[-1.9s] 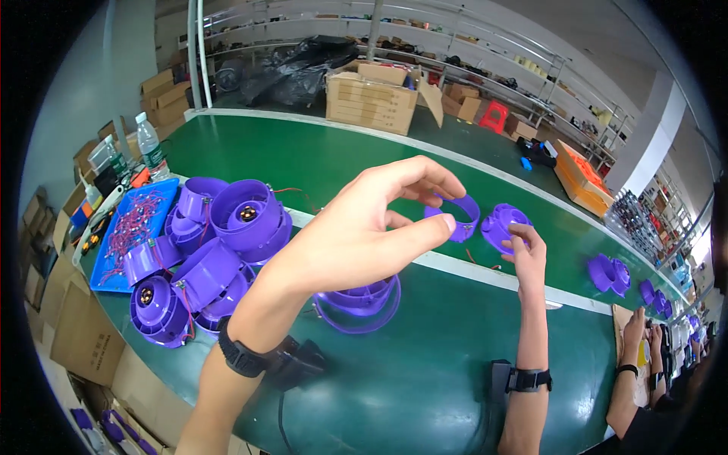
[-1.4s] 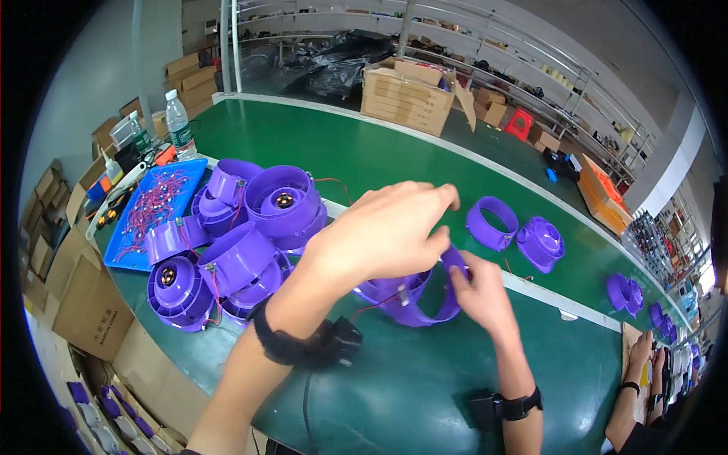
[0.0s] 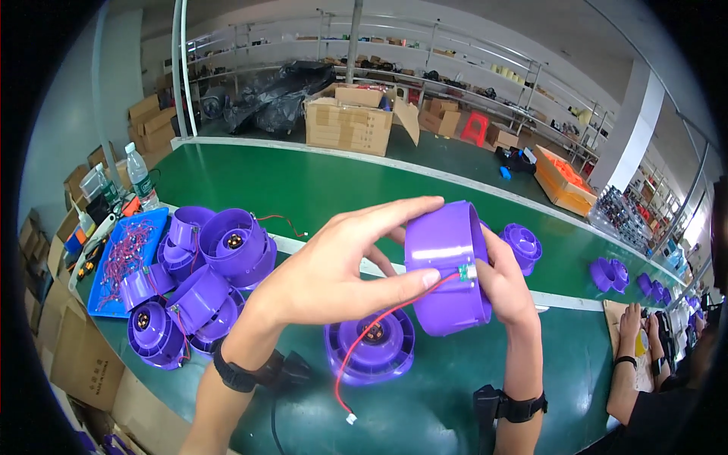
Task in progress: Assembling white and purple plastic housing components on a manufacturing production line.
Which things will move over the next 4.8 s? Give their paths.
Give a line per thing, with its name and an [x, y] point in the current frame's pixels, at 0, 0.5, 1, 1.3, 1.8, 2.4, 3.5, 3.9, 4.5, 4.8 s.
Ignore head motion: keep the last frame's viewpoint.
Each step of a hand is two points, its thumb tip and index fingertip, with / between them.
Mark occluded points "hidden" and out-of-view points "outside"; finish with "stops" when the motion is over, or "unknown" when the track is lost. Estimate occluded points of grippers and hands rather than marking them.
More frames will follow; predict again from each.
purple ring housing with red wire: [448, 268] [464, 278] [455, 272] [425, 262] [450, 261] [458, 271] [460, 230] [393, 217] stops
purple finned motor base: [370, 344] [370, 344] [370, 344] [370, 344] [370, 344] [370, 344] [370, 344] [370, 344] [365, 334] [425, 255]
left hand: [430, 281]/[437, 202] [443, 333]/[470, 230] [442, 309]/[455, 216] [414, 255]/[415, 196] [409, 236]/[415, 200] [428, 287]/[422, 200] [344, 211]/[349, 175] [343, 208]/[343, 176] [361, 223]/[370, 195] [348, 218]/[357, 193]
right hand: [463, 260]/[450, 228] [443, 262]/[442, 238] [455, 255]/[448, 232] [458, 238]/[455, 218] [501, 226]/[463, 228] [509, 230]/[463, 225] [471, 245]/[466, 246] [444, 261]/[436, 253] [392, 309]/[384, 312] [462, 258]/[454, 250]

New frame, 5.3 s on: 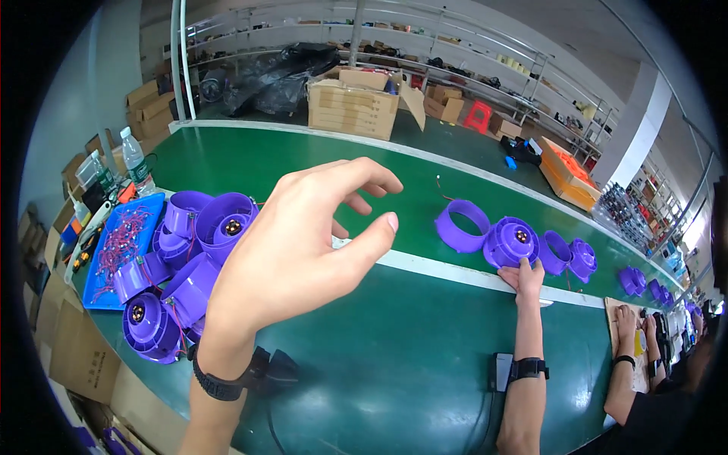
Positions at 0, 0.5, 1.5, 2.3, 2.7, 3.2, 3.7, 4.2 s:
purple finned motor base: [512, 245] [407, 234] stops
left hand: [379, 220]/[385, 189] [379, 213]/[383, 182] [352, 180]/[338, 172] [479, 281]/[485, 250] [453, 230]/[458, 221] [265, 340]/[242, 297] [234, 357]/[193, 309] [364, 188]/[370, 172]
right hand: [522, 255]/[532, 254] [492, 250]/[495, 244] [411, 222]/[432, 189] [418, 231]/[417, 211] [433, 216]/[351, 190] [551, 308]/[512, 289] [489, 294]/[443, 272] [452, 192]/[366, 145]

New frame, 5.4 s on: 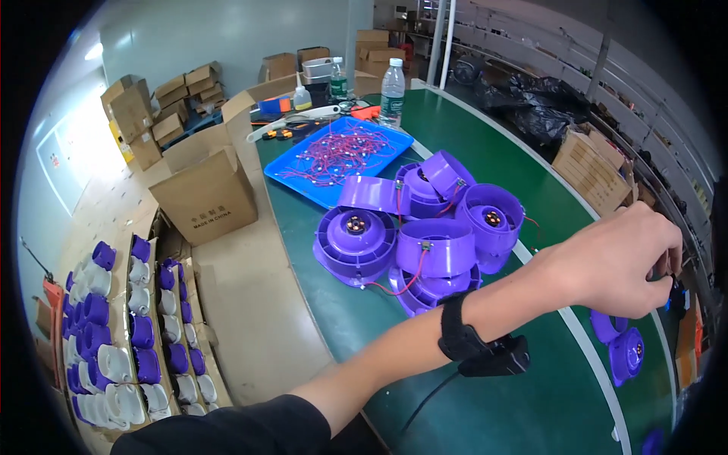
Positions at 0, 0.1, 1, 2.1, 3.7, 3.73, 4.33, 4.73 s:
purple ring housing with red wire: [435, 247] [435, 247] [435, 247] [436, 251] [668, 306] [669, 307] [654, 329] [662, 316]
left hand: [658, 287]/[657, 275] [656, 292]/[656, 278] [588, 277]/[610, 252] [547, 115]/[570, 93] [651, 291]/[647, 279] [651, 293]/[646, 280] [638, 358]/[641, 344] [630, 357]/[635, 345]

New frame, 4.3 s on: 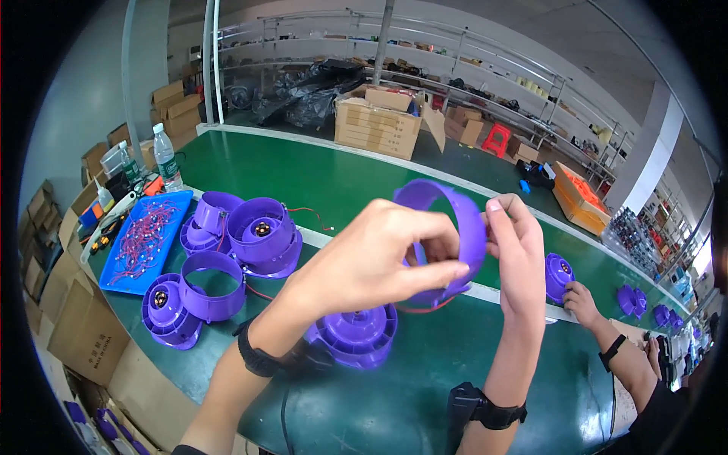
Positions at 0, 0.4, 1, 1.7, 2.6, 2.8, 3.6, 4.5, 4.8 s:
purple ring housing with red wire: [440, 241] [449, 220] [432, 221] hidden [408, 241] stops
purple finned motor base: [356, 331] [356, 331] [356, 331] [333, 318] [461, 235] [461, 244] [490, 245] stops
purple ring housing with red wire: [212, 286] [212, 286] [212, 286] [212, 286] [212, 286] [212, 286] [291, 362] [415, 259] [444, 213]
purple finned motor base: [171, 312] [171, 312] [171, 312] [171, 312] [171, 312] [171, 312] [171, 312] [282, 372] [350, 353]
left hand: [457, 273]/[452, 258] [452, 276]/[448, 262] [423, 222]/[426, 217] [376, 194]/[385, 194] [388, 194]/[391, 190] [398, 191]/[398, 186] [359, 216]/[363, 207] [291, 394]/[284, 321] [370, 261]/[365, 210]
right hand: [490, 201]/[479, 207] [508, 203]/[502, 189] [419, 225]/[423, 203] [379, 287]/[372, 268] [490, 243]/[487, 244] [490, 248]/[489, 251] [330, 374]/[328, 354] [447, 311]/[436, 298] [470, 287]/[461, 275]

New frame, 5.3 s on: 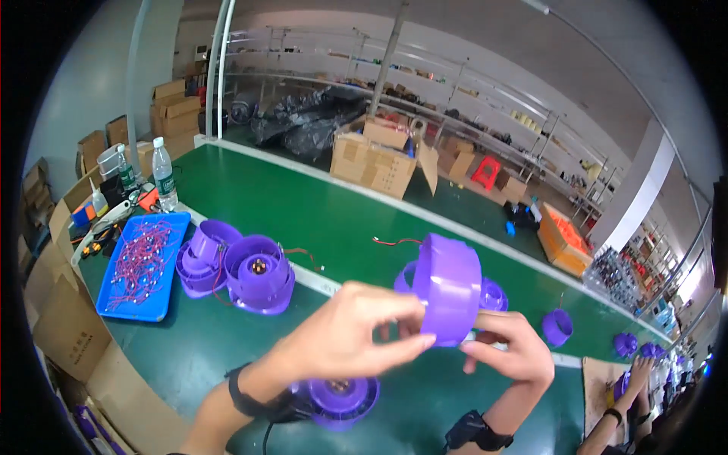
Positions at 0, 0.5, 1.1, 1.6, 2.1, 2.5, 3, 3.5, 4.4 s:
purple ring housing with red wire: [448, 289] [490, 262] [489, 229] [451, 239] [448, 242] [441, 232] [428, 219] [432, 202] [403, 280]
left hand: [430, 347]/[427, 334] [412, 333]/[432, 323] [443, 310]/[445, 291] [419, 287]/[424, 277] [423, 274]/[412, 275] [425, 293]/[417, 289] [409, 237]/[401, 200] [407, 289]/[407, 275] [394, 255]/[388, 243]
right hand: [470, 349]/[460, 330] [528, 270]/[490, 250] [490, 265]/[480, 247] [468, 268]/[465, 249] [454, 268]/[451, 251] [473, 263]/[456, 269] [456, 299]/[441, 277] [446, 286]/[441, 269] [406, 296]/[405, 288]

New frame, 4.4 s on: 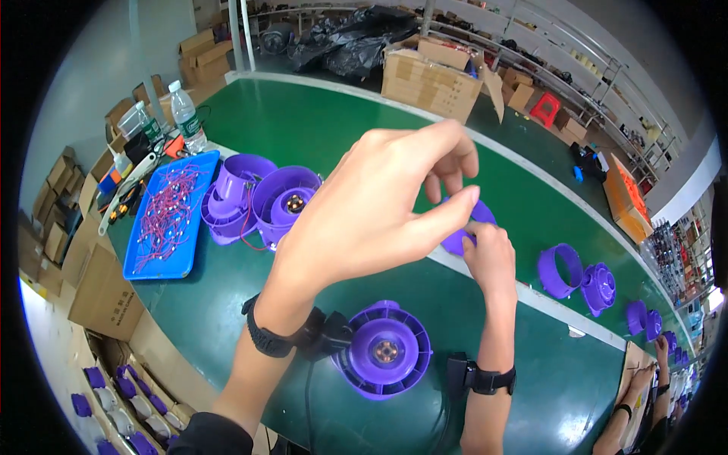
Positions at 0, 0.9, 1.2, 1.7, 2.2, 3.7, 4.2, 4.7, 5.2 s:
purple ring housing with red wire: [469, 225] [428, 201] stops
purple finned motor base: [383, 349] [380, 348] [398, 296] [521, 239] [494, 220] stops
purple ring housing with red wire: [284, 198] [284, 198] [284, 198] [284, 198] [284, 198] [315, 219] [428, 290] [504, 245] [504, 277]
purple finned motor base: [284, 225] [284, 225] [284, 225] [284, 225] [284, 225] [321, 245] [423, 330] stops
left hand: [466, 195]/[459, 177] [464, 199]/[461, 186] [449, 187]/[443, 176] [410, 145]/[405, 138] [330, 140]/[327, 129] [315, 199]/[332, 191] [406, 252]/[422, 247] [506, 211]/[512, 191] [518, 300]/[517, 248]
right hand: [465, 239]/[464, 230] [392, 315]/[384, 303] [429, 270]/[423, 260] [546, 256]/[546, 259] [509, 239]/[513, 236] [467, 238]/[456, 232] [451, 261]/[449, 247] [517, 256]/[526, 200] [499, 296]/[549, 230]

